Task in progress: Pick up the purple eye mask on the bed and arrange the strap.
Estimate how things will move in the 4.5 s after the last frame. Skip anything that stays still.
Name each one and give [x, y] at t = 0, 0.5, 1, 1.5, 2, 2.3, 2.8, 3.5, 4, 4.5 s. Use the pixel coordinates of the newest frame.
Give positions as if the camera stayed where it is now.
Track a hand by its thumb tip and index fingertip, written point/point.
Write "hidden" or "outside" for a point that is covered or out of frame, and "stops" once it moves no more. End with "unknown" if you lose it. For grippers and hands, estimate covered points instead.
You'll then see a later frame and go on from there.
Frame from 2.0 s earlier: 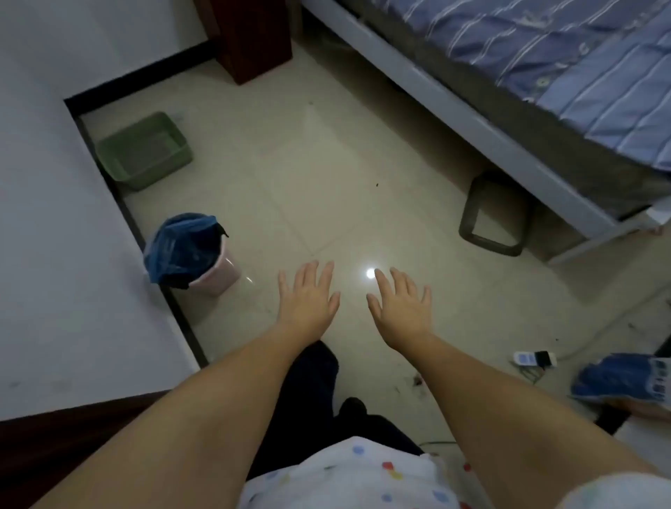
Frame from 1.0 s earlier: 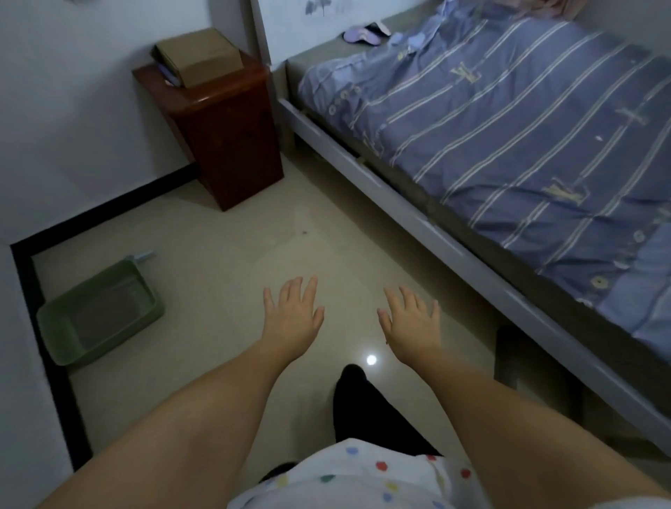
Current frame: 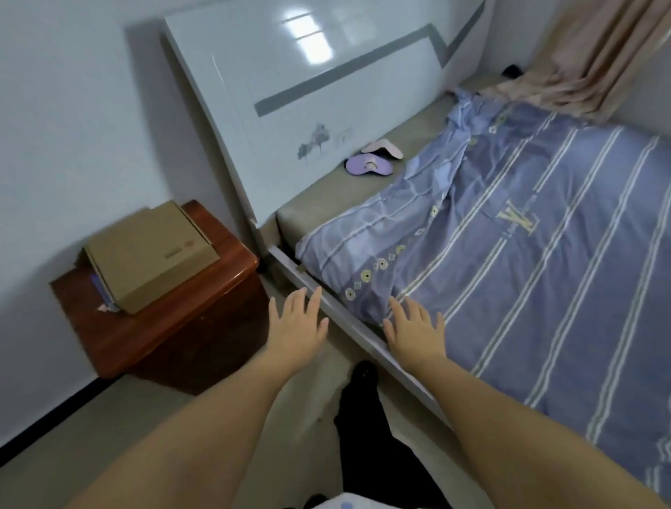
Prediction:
purple eye mask: [369, 165] [369, 165] [369, 165] [380, 161] [384, 125] [379, 114] [358, 105] [361, 121] [395, 90] [344, 122]
left hand: [324, 316]/[314, 284] [345, 191]/[340, 175] [362, 182]/[370, 169] [365, 161]/[375, 163] [369, 114]/[382, 106] [357, 110]/[372, 92] [339, 100]/[341, 100] [376, 177]/[381, 180] [366, 167]/[372, 177] [356, 233]/[371, 250]
right hand: [387, 318]/[392, 295] [385, 195]/[387, 188] [375, 206]/[380, 203] [375, 207]/[379, 201] [402, 118]/[391, 127] [389, 94]/[378, 101] [368, 81]/[365, 72] [367, 124]/[348, 129] [385, 107]/[376, 112] [348, 125]/[346, 124]

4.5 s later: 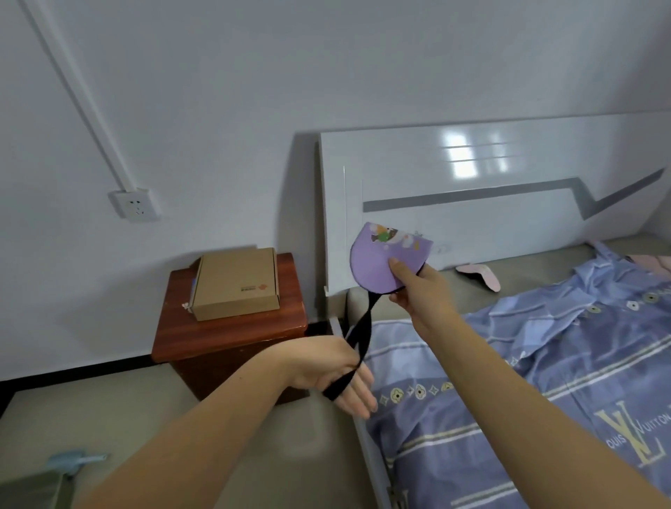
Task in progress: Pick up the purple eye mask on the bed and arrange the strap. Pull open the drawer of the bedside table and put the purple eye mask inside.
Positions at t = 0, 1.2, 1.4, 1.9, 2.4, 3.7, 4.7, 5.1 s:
purple eye mask: [388, 257] [374, 337] [376, 361] [332, 326] [319, 324] [271, 354] [277, 354] [284, 351]
left hand: [359, 356]/[371, 379] [341, 325]/[364, 314] [360, 335]/[378, 329] [295, 308]/[317, 290] [297, 295]/[309, 263] [188, 367]/[179, 359] [179, 380]/[174, 360] [181, 375]/[178, 362]
right hand: [393, 260]/[390, 259] [350, 302]/[333, 304] [333, 316]/[321, 315] [351, 290]/[349, 308] [323, 300]/[318, 311] [281, 347]/[281, 342] [284, 344]/[289, 338] [291, 342]/[298, 333]

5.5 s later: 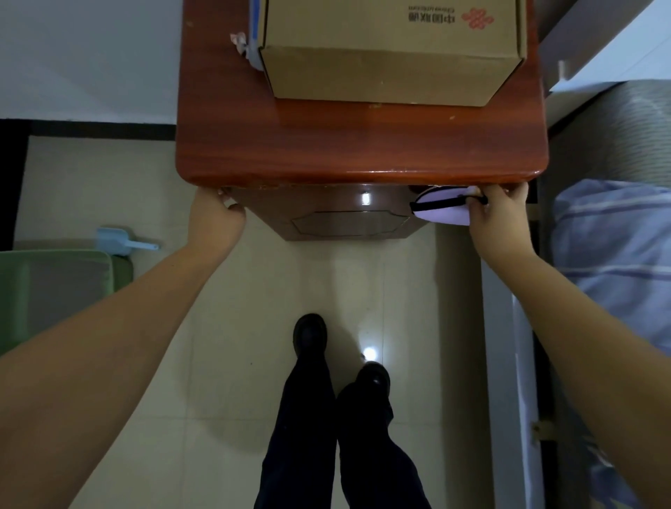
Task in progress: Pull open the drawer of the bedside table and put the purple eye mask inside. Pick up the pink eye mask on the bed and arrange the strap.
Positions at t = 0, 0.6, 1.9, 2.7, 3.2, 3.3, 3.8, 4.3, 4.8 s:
purple eye mask: [443, 206] [432, 294] [295, 223] hidden hidden hidden hidden hidden hidden
wooden drawer with red-brown front: [356, 192] [359, 248] [376, 256] stops
left hand: [235, 205]/[235, 182] [236, 282]/[228, 259] [311, 233]/[324, 250] outside outside outside outside unknown
right hand: [472, 196]/[470, 188] [452, 297]/[448, 280] [402, 222]/[412, 220] outside outside outside outside unknown

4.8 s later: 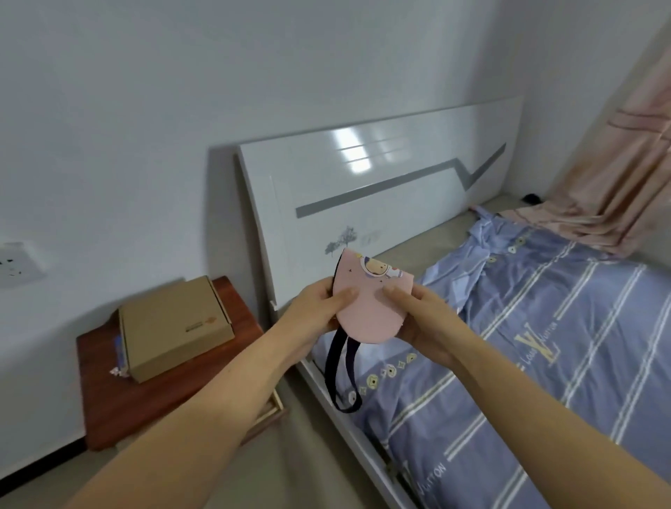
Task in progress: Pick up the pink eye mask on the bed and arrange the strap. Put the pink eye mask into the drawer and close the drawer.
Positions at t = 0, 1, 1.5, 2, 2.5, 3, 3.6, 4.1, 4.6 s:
pink eye mask: [370, 297] [419, 308] [452, 400] [450, 408] [358, 360] [267, 385] [227, 407] [225, 415] [221, 411]
left hand: [357, 288]/[363, 281] [365, 343]/[351, 294] [404, 374]/[415, 336] [410, 358]/[434, 338] [329, 323]/[349, 288] [254, 391]/[252, 384] [185, 419]/[179, 433] [212, 416]/[210, 416] [205, 452]/[215, 450]
right hand: [382, 285]/[367, 280] [426, 298]/[424, 293] [413, 377]/[370, 354] unknown

